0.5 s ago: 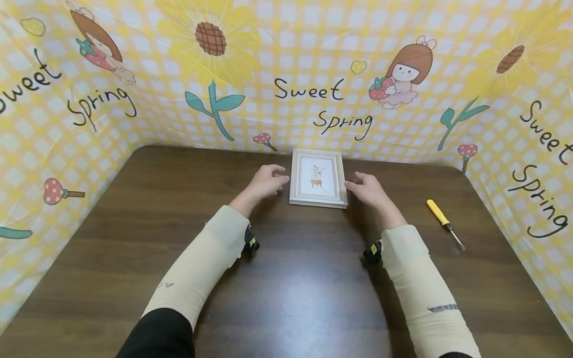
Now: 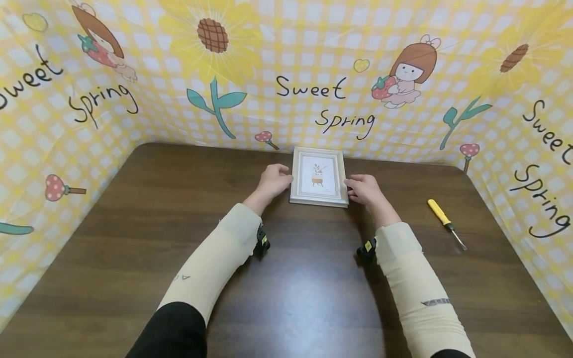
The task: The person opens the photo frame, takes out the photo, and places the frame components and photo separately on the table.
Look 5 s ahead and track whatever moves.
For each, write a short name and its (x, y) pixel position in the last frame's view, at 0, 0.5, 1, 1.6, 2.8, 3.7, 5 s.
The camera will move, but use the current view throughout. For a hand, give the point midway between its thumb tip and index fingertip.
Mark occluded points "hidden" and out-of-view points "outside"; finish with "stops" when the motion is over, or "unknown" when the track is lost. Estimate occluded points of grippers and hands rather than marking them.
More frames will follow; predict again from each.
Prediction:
light wooden photo frame: (319, 177) (318, 177) (318, 178) (317, 180) (312, 196) (308, 215) (307, 217)
left hand: (280, 173) (281, 176) (282, 180) (281, 183) (274, 205) (269, 222) (268, 205)
right hand: (336, 178) (334, 182) (333, 184) (333, 187) (331, 206) (326, 226) (324, 183)

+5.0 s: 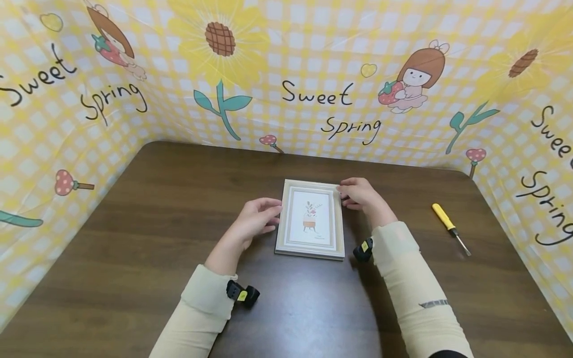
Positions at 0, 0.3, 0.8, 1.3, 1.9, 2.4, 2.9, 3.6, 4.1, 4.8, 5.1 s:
light wooden photo frame: (311, 219) (311, 219) (311, 218) (311, 218) (311, 218) (311, 215) (311, 213) (317, 212) (315, 209) stops
left hand: (272, 205) (272, 211) (273, 224) (272, 224) (271, 225) (271, 225) (271, 226) (278, 227) (278, 225) (298, 204) (303, 203)
right hand: (328, 185) (327, 189) (327, 190) (327, 186) (332, 186) (333, 184) (329, 187) (334, 182) (329, 177) (329, 173) (326, 172)

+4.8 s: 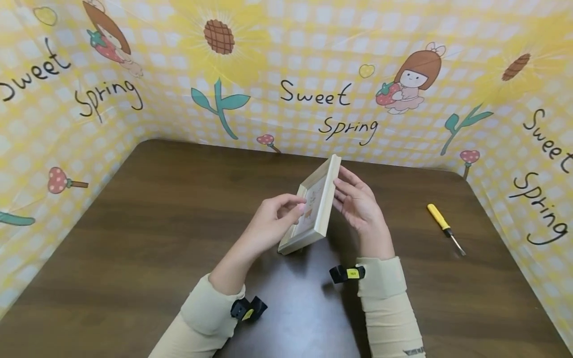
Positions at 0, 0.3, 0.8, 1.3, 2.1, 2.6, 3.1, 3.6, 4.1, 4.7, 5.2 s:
light wooden photo frame: (312, 206) (311, 206) (313, 200) (308, 200) (297, 198) (292, 198) (285, 199) (281, 200) (278, 201) stops
left hand: (296, 203) (301, 202) (309, 204) (302, 203) (283, 196) (271, 195) (262, 196) (255, 199) (249, 204) (242, 205) (242, 210)
right hand: (327, 173) (324, 172) (321, 171) (315, 172) (313, 180) (303, 183) (293, 190) stops

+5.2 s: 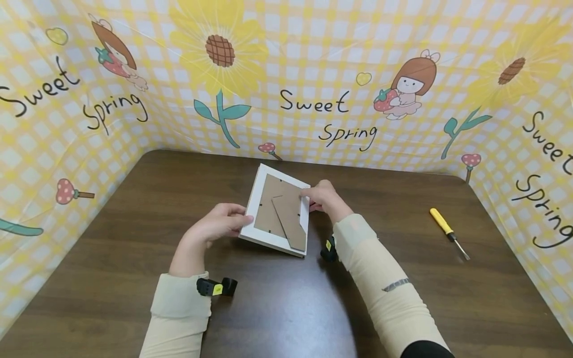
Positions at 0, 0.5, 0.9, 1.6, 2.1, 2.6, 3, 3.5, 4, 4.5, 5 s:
light wooden photo frame: (278, 211) (296, 213) (303, 215) (312, 218) stops
yellow-handled screwdriver: (449, 232) (449, 232) (449, 232) (449, 232) (449, 232) (449, 232) (449, 232) (449, 232) (442, 227) (446, 224) (422, 200)
left hand: (244, 217) (261, 225) (269, 229) (277, 235) (277, 236) (277, 226) stops
right hand: (295, 196) (308, 197) (318, 196) (324, 197) (325, 198) (335, 194) (406, 188) (434, 212) (424, 218) (424, 209) (420, 173)

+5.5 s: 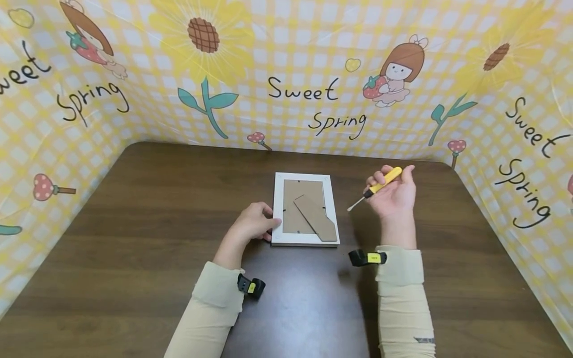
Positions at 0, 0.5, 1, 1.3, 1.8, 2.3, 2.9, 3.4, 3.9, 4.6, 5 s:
yellow-handled screwdriver: (374, 189) (346, 192) (323, 198) (316, 200) (316, 201) (315, 201) (308, 197) (294, 193) (285, 187) (306, 195) (294, 187)
right hand: (389, 167) (357, 178) (341, 184) (334, 184) (331, 187) (327, 188) (320, 184) (296, 174) (283, 172) (317, 177) (301, 166)

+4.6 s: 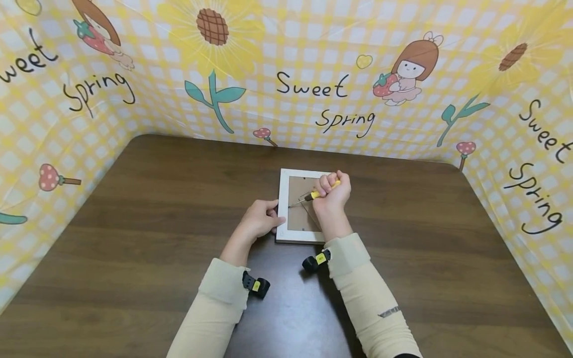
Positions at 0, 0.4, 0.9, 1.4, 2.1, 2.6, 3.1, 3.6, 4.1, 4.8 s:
yellow-handled screwdriver: (315, 195) (305, 186) (292, 182) (278, 177) (322, 178) (349, 169) (359, 183) (354, 190) (355, 191) (364, 193)
left hand: (274, 209) (273, 209) (273, 208) (273, 209) (273, 210) (265, 213) (265, 226) (268, 229) (268, 229) (265, 221)
right hand: (324, 175) (308, 164) (285, 162) (269, 162) (334, 153) (333, 141) (335, 163) (323, 175) (326, 181) (334, 184)

